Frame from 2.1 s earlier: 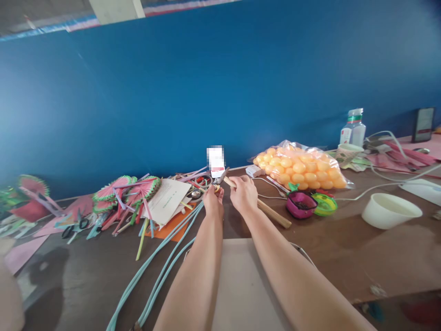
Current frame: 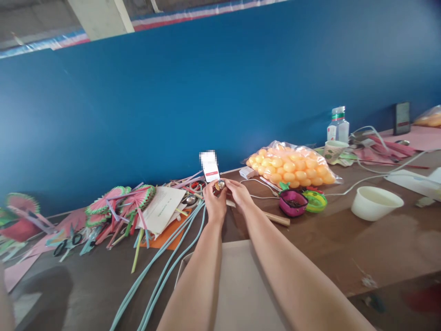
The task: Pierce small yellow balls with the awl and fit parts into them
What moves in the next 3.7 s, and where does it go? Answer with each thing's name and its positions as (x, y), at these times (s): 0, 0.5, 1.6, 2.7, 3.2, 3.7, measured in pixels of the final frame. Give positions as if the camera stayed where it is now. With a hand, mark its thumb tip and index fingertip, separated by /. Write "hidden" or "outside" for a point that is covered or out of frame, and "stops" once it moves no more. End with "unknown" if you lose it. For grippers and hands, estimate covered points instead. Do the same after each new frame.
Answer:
left hand: (227, 189)/(218, 181) (227, 190)/(220, 180) (224, 185)/(222, 180) (224, 186)/(223, 181) (221, 185)/(220, 179) (217, 183)/(218, 180)

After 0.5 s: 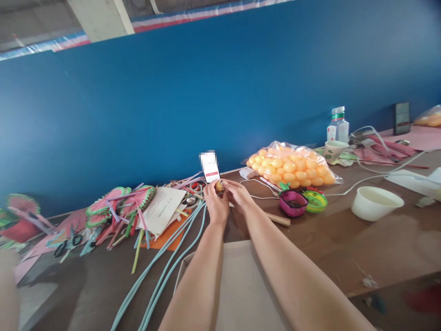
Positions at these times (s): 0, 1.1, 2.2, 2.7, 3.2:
left hand: (227, 190)/(220, 181) (224, 186)/(222, 180) (224, 186)/(223, 181) (221, 186)/(220, 179) (217, 183)/(219, 180)

